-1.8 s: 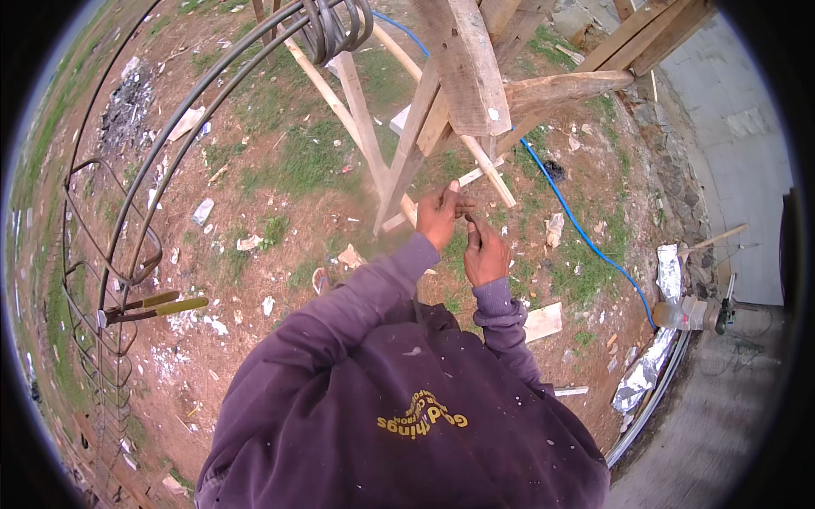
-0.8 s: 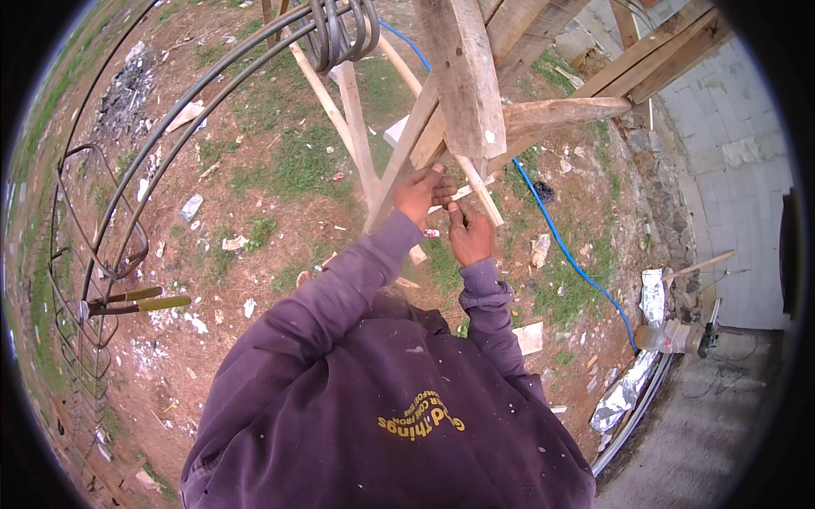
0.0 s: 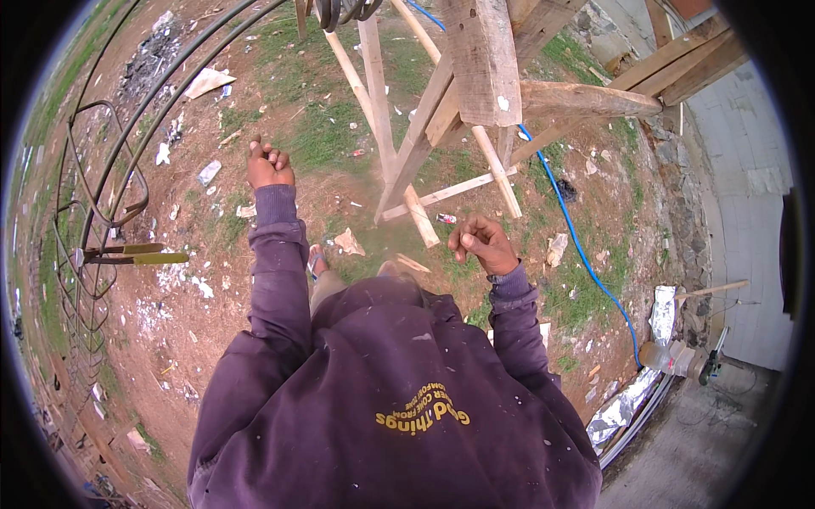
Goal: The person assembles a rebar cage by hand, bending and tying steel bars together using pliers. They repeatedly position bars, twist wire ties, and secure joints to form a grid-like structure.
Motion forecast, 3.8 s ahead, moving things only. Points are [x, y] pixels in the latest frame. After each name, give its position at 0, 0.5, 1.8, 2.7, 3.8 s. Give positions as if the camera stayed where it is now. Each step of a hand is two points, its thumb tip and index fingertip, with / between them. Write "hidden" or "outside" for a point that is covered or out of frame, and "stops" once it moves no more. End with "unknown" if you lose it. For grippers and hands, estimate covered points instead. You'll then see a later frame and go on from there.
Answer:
thin tie wire: [452, 238] [434, 276] [443, 288] [434, 220] [334, 116]
left hand: [251, 142]/[255, 134] [245, 113]/[250, 106] [246, 141]/[254, 133] [218, 206]/[225, 198] [264, 229]/[169, 136]
right hand: [464, 230]/[459, 237] [440, 266]/[435, 274] [450, 286]/[446, 286] [440, 236]/[429, 240] [325, 122]/[348, 109]

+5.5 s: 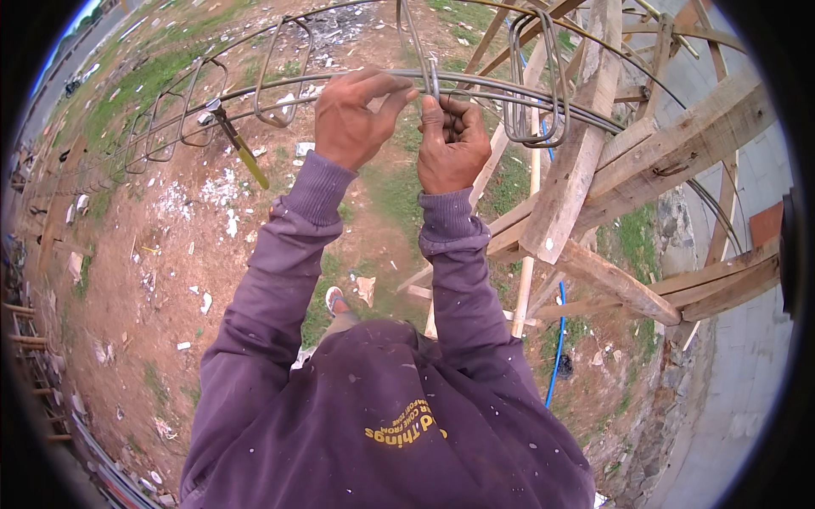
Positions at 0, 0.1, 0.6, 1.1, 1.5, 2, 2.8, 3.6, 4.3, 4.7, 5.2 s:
rectangular steel stirrup: [413, 45] [399, 47] [403, 43] [410, 88] [406, 109] [408, 100] [413, 95] [407, 105] [407, 105] [405, 105] [420, 76]
thin tie wire: [427, 97] [416, 103] [441, 120] [399, 131] [398, 113] [401, 115] [404, 109] hidden hidden hidden [453, 110]
left hand: [416, 97]/[404, 80] [409, 99]/[408, 86] [427, 94]/[407, 88] [421, 91]/[379, 69] [420, 88]/[373, 61] [419, 92]/[387, 79] [418, 87]/[399, 89] [424, 86]/[412, 102] [421, 68]/[401, 103] [421, 68]/[406, 99] [439, 88]/[412, 98]
right hand: [427, 101]/[436, 105] [414, 109]/[422, 105] [427, 127]/[426, 123] [392, 160]/[397, 172] [393, 128]/[385, 141] [394, 122]/[388, 135] [398, 117]/[383, 118] [464, 81]/[464, 76] [452, 78]/[458, 81] [440, 101]/[443, 87] [453, 137]/[452, 112]

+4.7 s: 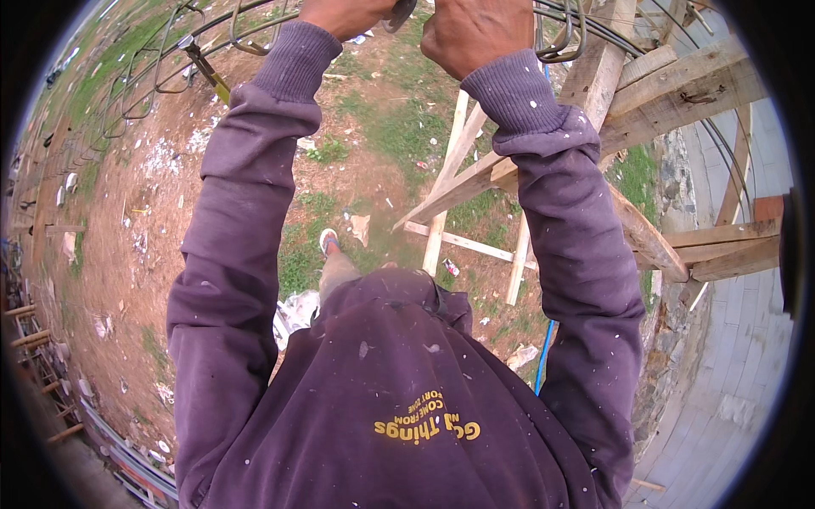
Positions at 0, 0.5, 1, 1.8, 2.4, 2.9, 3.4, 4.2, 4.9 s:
pliers with yellow-green handles: [206, 70] [206, 70] [206, 70] [206, 70] [206, 70] [217, 76] hidden [562, 92] [518, 100]
rectangular steel stirrup: [400, 15] outside outside outside outside outside outside outside outside
thin tie wire: hidden [455, 22] [442, 17] [417, 35] [441, 41] hidden hidden [279, 188] [290, 192]
left hand: outside/[400, 9] outside/[408, 10] outside [417, 20]/outside [436, 15]/outside [444, 27]/[448, 8] [432, 12]/outside outside outside
right hand: [439, 9]/outside [455, 47]/[453, 17] [432, 26]/[434, 13] [391, 61]/[405, 45] [420, 63]/[408, 86] [202, 61]/[227, 46] unknown

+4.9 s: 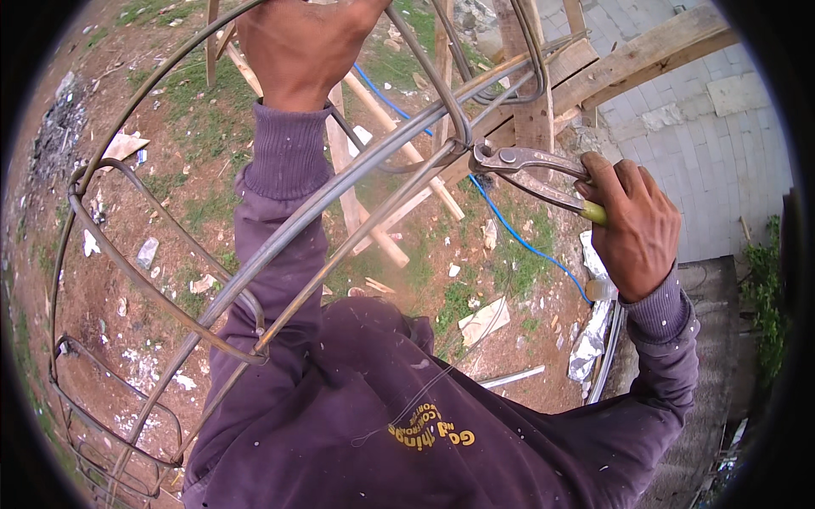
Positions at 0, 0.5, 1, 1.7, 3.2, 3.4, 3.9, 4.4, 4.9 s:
pliers with yellow-green handles: [537, 174] [480, 194] [512, 216] [517, 218] [518, 204] [557, 184] [530, 210] [538, 204] [541, 187]
rectangular steel stirrup: [401, 83] [378, 52] [411, 54] [406, 66] [391, 59] [397, 61] [390, 52] [392, 57] [395, 50]
thin tie wire: [458, 356] [482, 350] hidden hidden hidden hidden hidden hidden [688, 153]
right hand: [591, 189]/[589, 159] [476, 215]/[487, 212] [529, 307]/[516, 269] [511, 262]/[515, 272] [503, 264]/[531, 232] [584, 224]/[619, 184] [529, 295]/[540, 266] [552, 267]/[555, 260] [556, 231]/[574, 216]

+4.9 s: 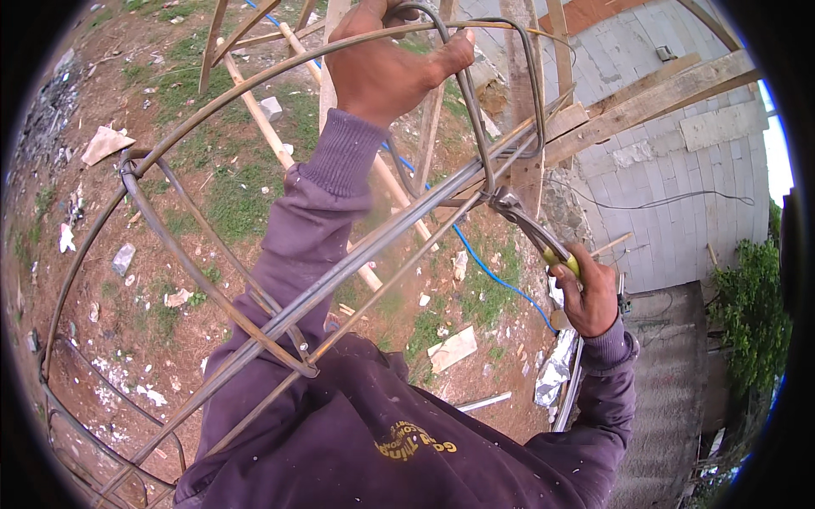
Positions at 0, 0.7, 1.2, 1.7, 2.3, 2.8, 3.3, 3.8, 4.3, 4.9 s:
pliers with yellow-green handles: [534, 232] [433, 277] [392, 298] [565, 258] [393, 239] [368, 343] [354, 326] stops
rectangular steel stirrup: [436, 107] [415, 118] [415, 118] [415, 118] [415, 118] [415, 118] [415, 118] [415, 118] [415, 118] [389, 113]
thin tie wire: [656, 202] hidden hidden hidden hidden hidden hidden [476, 378] [498, 135] [417, 20]
left hand: [470, 48]/[408, 12] [351, 203]/[356, 193] [324, 260]/[326, 265] [325, 308]/[321, 309] [314, 401]/[314, 385] [335, 405]/[323, 387] [374, 410]/[342, 389] [514, 384]/[470, 406] [410, 49]/[345, 2] outside
right hand: [543, 267]/[558, 255] [420, 314]/[422, 302] [401, 323]/[381, 291] [594, 271]/[610, 203] [407, 311]/[407, 274] [395, 382]/[421, 345] [400, 361]/[389, 362] [474, 350]/[470, 352] [541, 118]/[528, 89] [528, 66]/[525, 70]

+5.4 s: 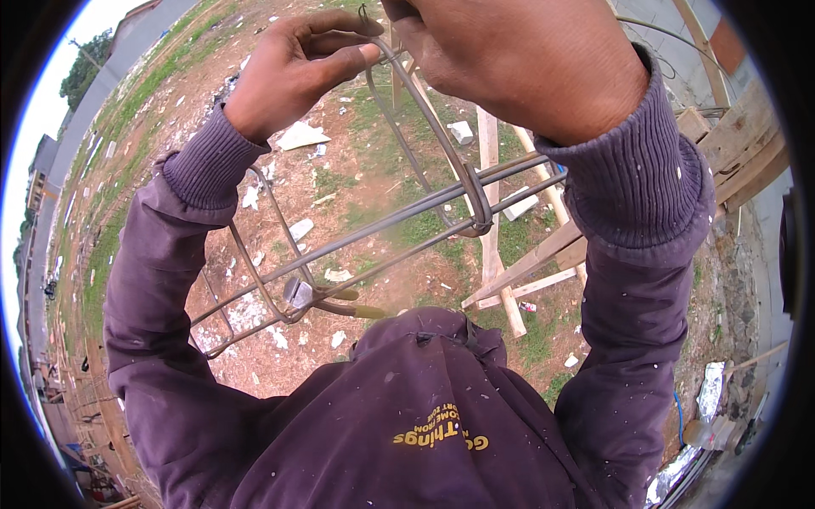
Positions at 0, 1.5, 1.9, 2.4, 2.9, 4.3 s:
rectangular steel stirrup: [427, 137] [426, 155] [425, 155] [427, 159] [430, 157] [433, 154]
thin tie wire: [367, 23] [368, 52] [364, 48] [358, 54] [378, 65] [374, 64]
left hand: [357, 61]/[357, 39] [370, 81]/[363, 59] [366, 76]/[361, 53] [364, 84]/[362, 61] [377, 89]/[373, 71] [370, 78]/[368, 20]
right hand: [421, 3]/outside [399, 15]/[399, 11] [425, 95]/[407, 70] [408, 106]/[393, 103] [425, 66]/[453, 64] [418, 35]/[429, 32]

